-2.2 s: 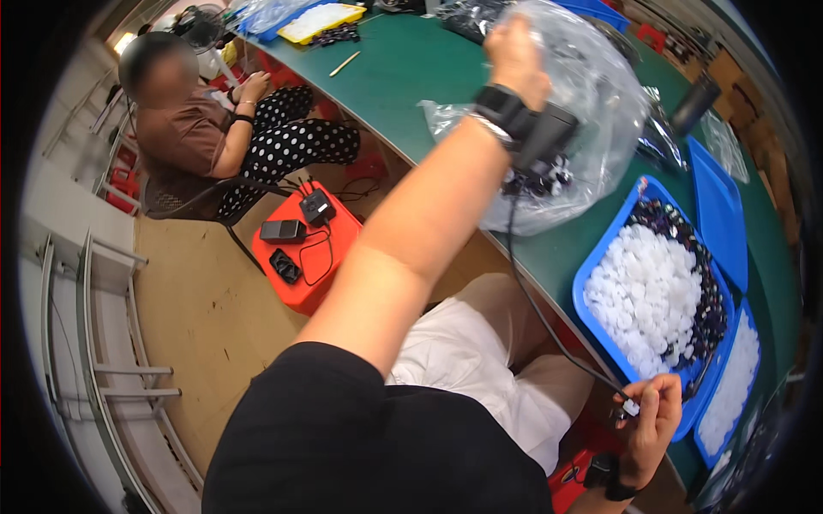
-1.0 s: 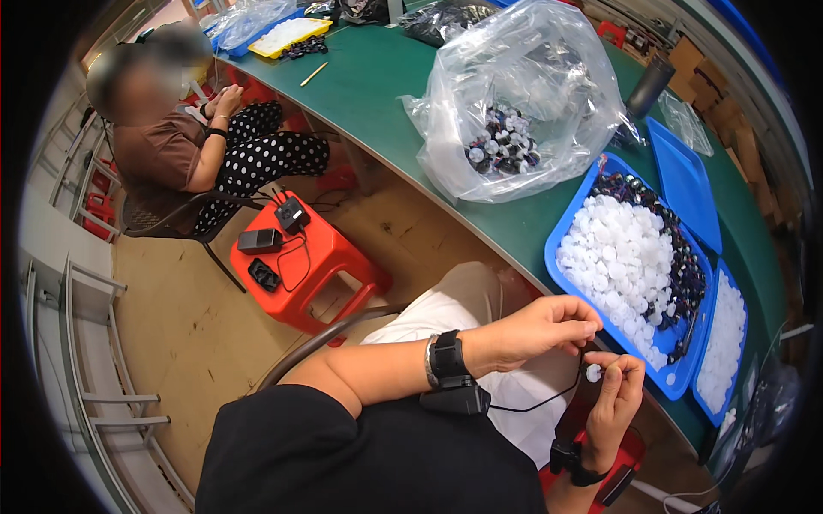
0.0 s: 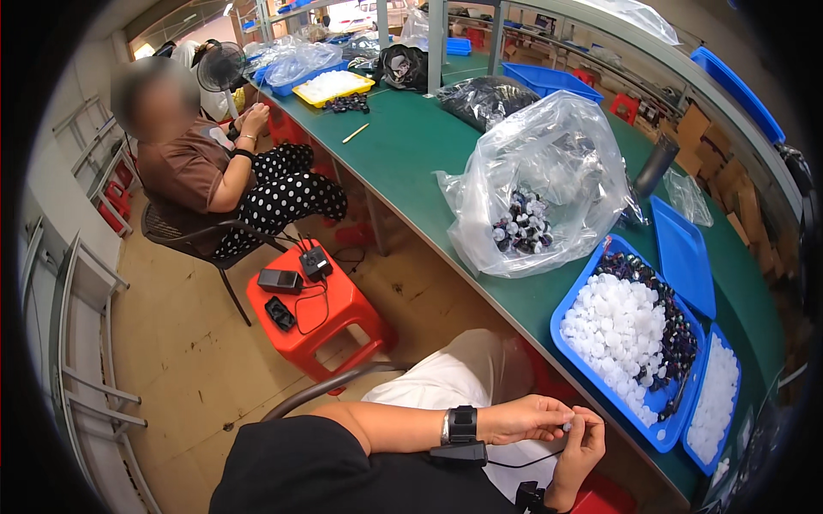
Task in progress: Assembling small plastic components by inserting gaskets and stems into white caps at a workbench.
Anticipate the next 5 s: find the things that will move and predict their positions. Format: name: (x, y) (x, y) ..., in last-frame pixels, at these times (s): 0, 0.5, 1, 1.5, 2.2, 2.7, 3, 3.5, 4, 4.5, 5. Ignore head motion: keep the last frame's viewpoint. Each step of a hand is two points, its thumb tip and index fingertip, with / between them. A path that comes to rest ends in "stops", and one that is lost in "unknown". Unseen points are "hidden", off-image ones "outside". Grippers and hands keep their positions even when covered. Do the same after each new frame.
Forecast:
left hand: (568, 412)/(572, 420) (567, 410)/(568, 419) (564, 414)/(566, 421) (564, 414)/(568, 422) (564, 423)/(571, 417) (564, 420)/(570, 418) (562, 417)/(567, 414) (561, 424)/(568, 418) (551, 422)/(558, 414) stops
right hand: (578, 417)/(575, 418) (579, 417)/(576, 420) (581, 419)/(577, 424) (579, 420)/(578, 426) (584, 421)/(579, 429) (583, 421)/(578, 426) (581, 418)/(575, 424) (578, 424)/(575, 430) (573, 417)/(564, 422) stops

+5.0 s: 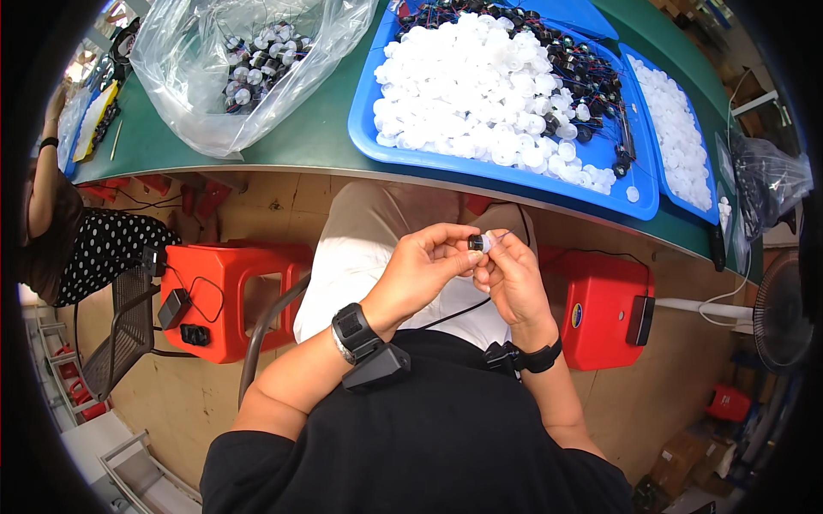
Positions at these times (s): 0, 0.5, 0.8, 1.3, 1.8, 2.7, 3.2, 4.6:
black wired component with white cap: (480, 243) (480, 251) (477, 251) (489, 245) (485, 250) (487, 263) (500, 248) hidden
left hand: (475, 254)/(477, 233) (479, 263)/(482, 246) (473, 259)/(481, 250) (469, 240)/(491, 252) (477, 236)/(493, 252) (462, 250)/(486, 260) (492, 241)/(518, 232) (484, 106)/(464, 91)
right hand: (493, 235)/(485, 241) (494, 243)/(491, 248) (487, 245)/(489, 250) (476, 262)/(482, 234) (474, 256)/(483, 249) (478, 272)/(492, 241) (485, 258)/(494, 213) (606, 133)/(607, 123)

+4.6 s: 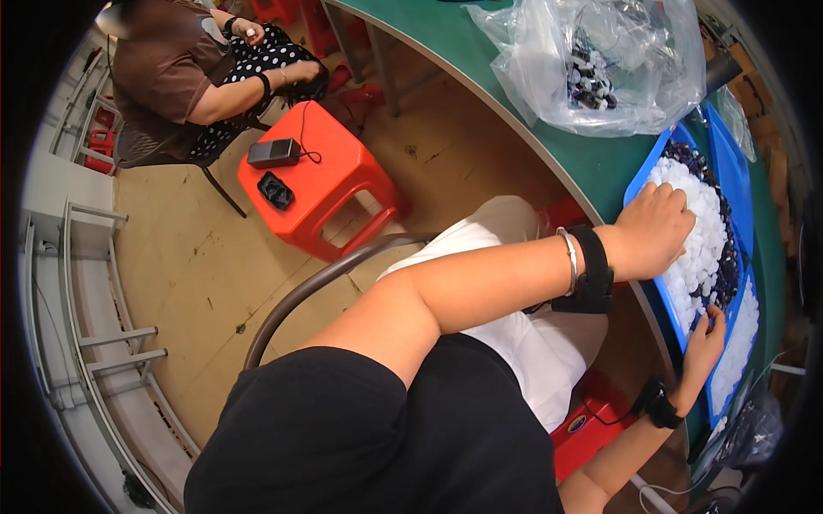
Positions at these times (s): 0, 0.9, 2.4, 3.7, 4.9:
white plastic cap: hidden (683, 213) hidden (588, 321) (588, 329)
black component with thin wires: (709, 317) (719, 330) (599, 356) (600, 366) (597, 364)
left hand: (677, 250)/(677, 233) (687, 222)/(686, 214) (610, 298)/(610, 301) (588, 309)/(599, 306) (590, 321)/(598, 315)
right hand: (704, 318)/(708, 312) (722, 321)/(725, 312) (607, 348)/(605, 347) (593, 346)/(595, 346) (593, 344)/(595, 345)

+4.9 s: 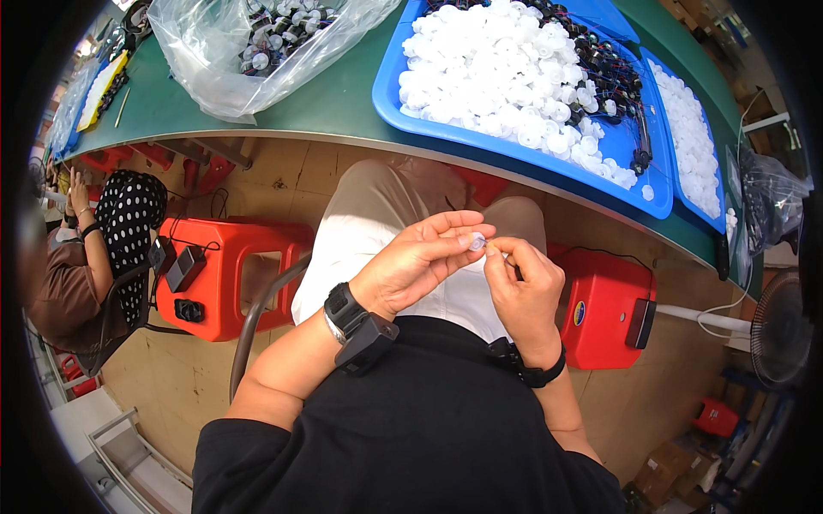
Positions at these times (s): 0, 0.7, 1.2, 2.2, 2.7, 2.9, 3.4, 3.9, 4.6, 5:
white plastic cap: (476, 242) (477, 240) (475, 240) (498, 233) (500, 231) (501, 241) (497, 247) (496, 246) (505, 235) (506, 234)
black component with thin wires: (514, 269) (507, 262) (509, 261) hidden hidden hidden (494, 258) (487, 247) (495, 235) (495, 234)
left hand: (467, 234)/(480, 218) (471, 236)/(484, 231) (467, 232)/(481, 232) (497, 236)/(502, 229) (504, 248)/(498, 205) (508, 254)/(502, 212) (487, 237)/(494, 239) (490, 253)/(490, 245) (496, 248)/(497, 229) (496, 248)/(497, 225)
right hand: (494, 251)/(497, 251) (488, 248)/(495, 248) (492, 251)/(498, 247) (504, 240)/(503, 233) (500, 238)/(501, 236) (510, 233)/(511, 236) (504, 234)/(510, 238) (505, 234)/(510, 238) (512, 221)/(504, 228) (512, 219)/(506, 228)

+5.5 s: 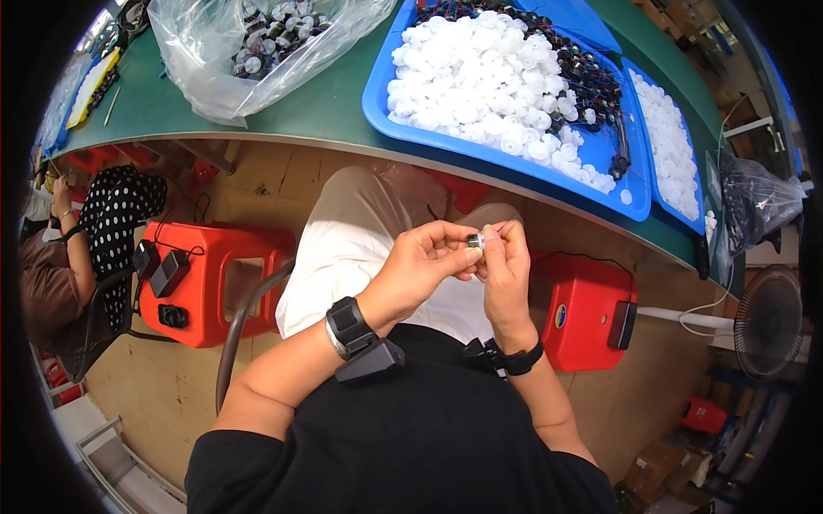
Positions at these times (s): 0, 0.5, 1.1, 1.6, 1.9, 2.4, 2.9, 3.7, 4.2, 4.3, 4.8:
white plastic cap: (480, 240) (476, 238) (476, 232) (471, 238) (470, 241) (467, 248) (477, 198) hidden hidden hidden hidden
black component with thin wires: (472, 240) (468, 236) (471, 238) (468, 243) (466, 246) (463, 250) (474, 209) hidden hidden hidden hidden
left hand: (474, 250)/(477, 235) (467, 241)/(476, 238) (459, 228)/(474, 240) (455, 228)/(478, 237) (454, 231)/(476, 239) (455, 233)/(476, 244) (447, 175)/(477, 201) (512, 93)/(509, 68) unknown
right hand: (486, 229)/(486, 240) (490, 236)/(484, 231) (476, 243)/(479, 221) (470, 249)/(481, 233) (461, 253)/(472, 230) (456, 259)/(470, 241) (493, 234)/(519, 195) (623, 159)/(629, 163) (627, 159)/(624, 157) (631, 158)/(628, 158) (646, 163)/(638, 152)

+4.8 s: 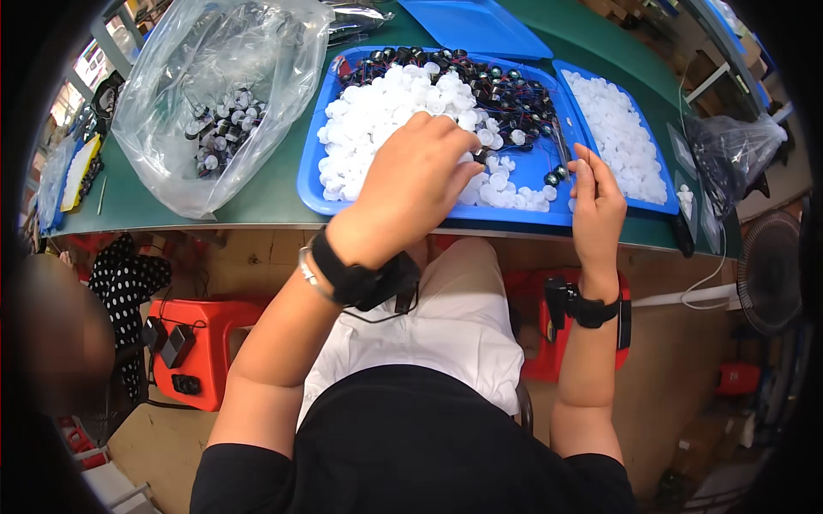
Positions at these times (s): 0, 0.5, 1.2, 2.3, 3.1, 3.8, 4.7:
white plastic cap: hidden (468, 135) (412, 275) (414, 278) (415, 282) (414, 277) (428, 266)
black component with thin wires: (566, 172) (526, 200) (470, 301) (461, 306) (462, 304) (600, 175) hidden
left hand: (475, 161)/(475, 154) (464, 140)/(460, 134) (395, 267)/(417, 260) (395, 252)/(423, 273) (399, 257)/(427, 275) (402, 261)/(428, 273) (417, 251)/(439, 264)
right hand: (585, 164)/(577, 155) (531, 180)/(522, 172) (440, 285)/(446, 284) (439, 287)/(441, 286) (437, 292)/(440, 292) (578, 159)/(582, 160) (606, 146)/(610, 138)

